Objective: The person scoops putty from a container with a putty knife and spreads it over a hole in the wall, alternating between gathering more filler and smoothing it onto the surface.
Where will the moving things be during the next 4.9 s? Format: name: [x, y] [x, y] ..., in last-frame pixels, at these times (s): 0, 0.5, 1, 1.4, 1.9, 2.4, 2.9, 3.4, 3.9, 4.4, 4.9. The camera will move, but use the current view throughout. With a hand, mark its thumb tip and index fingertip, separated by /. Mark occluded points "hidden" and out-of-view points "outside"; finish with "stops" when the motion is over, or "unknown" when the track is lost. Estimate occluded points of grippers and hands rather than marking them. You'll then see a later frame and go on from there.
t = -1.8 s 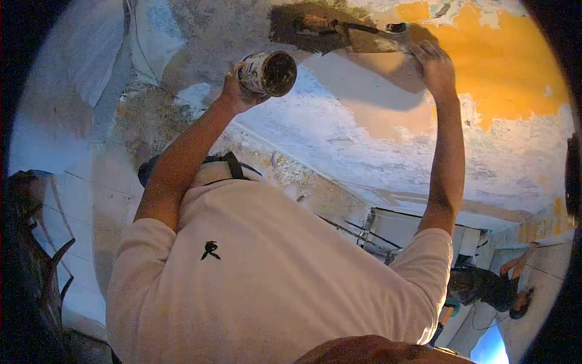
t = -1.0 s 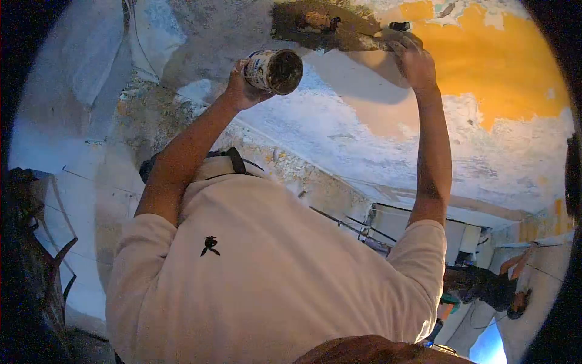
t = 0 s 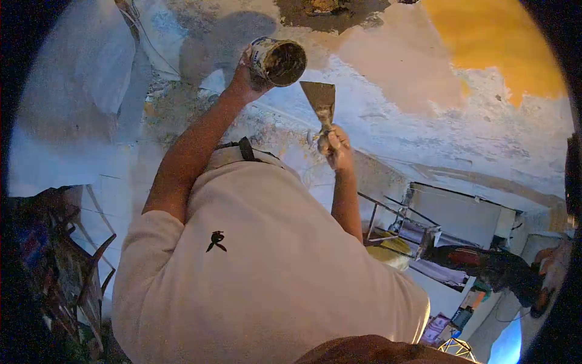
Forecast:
white and blue putty container: [277, 63] [276, 48] [299, 32] [311, 26] [302, 25] [310, 19] [324, 13] [323, 11] [325, 9] [329, 9] [329, 6]
metal putty knife: [323, 111] [353, 98] [330, 69] [340, 69] [337, 72] [346, 73] [356, 60] [363, 63] [365, 67] [361, 78] [355, 73]
left hand: [249, 45]/[274, 47] [249, 30]/[281, 29] [257, 14]/[303, 15] [276, 1]/[312, 4] [258, 11]/[306, 1] [269, 2]/[319, 0] outside/[340, 1] outside outside outside outside
right hand: [329, 134]/[322, 135] [355, 131]/[352, 121] [339, 110]/[343, 79] [342, 103]/[348, 76] [338, 106]/[342, 80] [347, 100]/[354, 76] [352, 95]/[361, 68] [351, 92]/[363, 68] [352, 107]/[370, 79] [352, 113]/[368, 89] [348, 102]/[361, 78]

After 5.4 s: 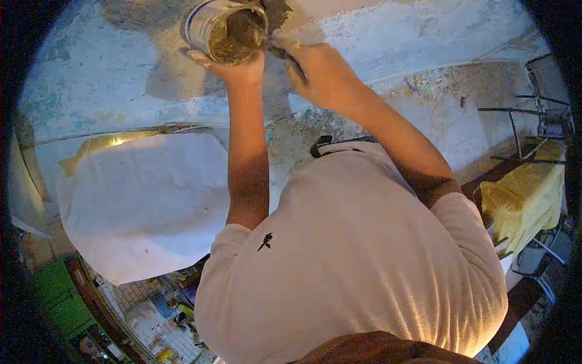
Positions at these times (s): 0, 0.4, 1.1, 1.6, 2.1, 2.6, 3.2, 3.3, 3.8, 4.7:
white and blue putty container: [226, 32] [226, 33] [232, 35] [232, 36] [231, 37] [223, 41] [211, 54] [208, 58] [199, 69] [241, 128]
metal putty knife: [272, 45] [255, 49] [267, 41] [263, 50] [269, 47] [265, 51] [251, 58] [250, 58] [269, 63] outside
left hand: [189, 55]/[216, 17] [219, 39]/[220, 16] [220, 36]/[220, 18] [215, 43]/[225, 16] [210, 41]/[224, 18] [197, 55]/[216, 24] unknown
right hand: [293, 68]/[280, 46] [285, 73]/[272, 50] [288, 64]/[277, 43] [285, 66]/[278, 50] [287, 64]/[284, 52] [287, 68]/[278, 51] [271, 76]/[262, 55] [265, 77]/[256, 62] [308, 79]/[292, 70] outside

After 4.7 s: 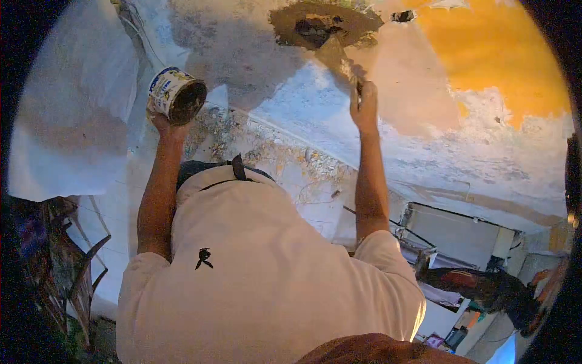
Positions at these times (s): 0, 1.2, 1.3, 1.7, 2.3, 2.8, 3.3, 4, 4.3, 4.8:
metal putty knife: [346, 66] [386, 48] [392, 49] [364, 51] [383, 27] [354, 42] [376, 32] [396, 20] [381, 55] [312, 103]
right hand: [355, 89]/[358, 78] [418, 70]/[410, 52] [424, 72]/[414, 54] [397, 68]/[386, 52] [420, 38]/[402, 19] [382, 45]/[367, 31] [410, 38]/[390, 21] [439, 29]/[421, 10] [417, 67]/[411, 52] [318, 123]/[316, 125]

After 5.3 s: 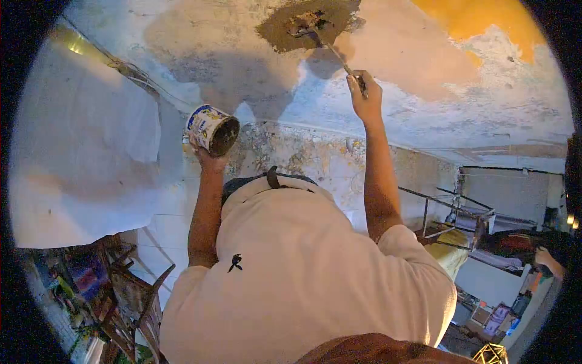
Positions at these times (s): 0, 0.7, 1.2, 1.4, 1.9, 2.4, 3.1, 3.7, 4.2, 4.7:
white and blue putty container: [213, 130] [212, 130] [212, 131] [212, 130] [213, 130] [213, 130] [213, 131] [213, 127] [222, 126] [241, 140]
metal putty knife: [340, 59] [374, 40] [374, 40] [382, 32] [366, 33] [379, 27] [381, 20] [360, 66] [320, 128] [271, 168]
left hand: [187, 135]/[204, 118] [188, 135]/[203, 118] [188, 135]/[203, 117] [190, 135]/[204, 118] [189, 134]/[205, 117] [190, 134]/[204, 118] [189, 134]/[205, 118] [189, 134]/[204, 117] [197, 124]/[215, 113] [230, 125]/[247, 131]
right hand: [350, 77]/[353, 77] [396, 61]/[393, 63] [389, 52]/[388, 50] [404, 46]/[402, 43] [387, 46]/[387, 43] [403, 44]/[403, 41] [405, 37]/[407, 31] [370, 95]/[367, 103] [325, 149]/[322, 148] [280, 189]/[277, 191]

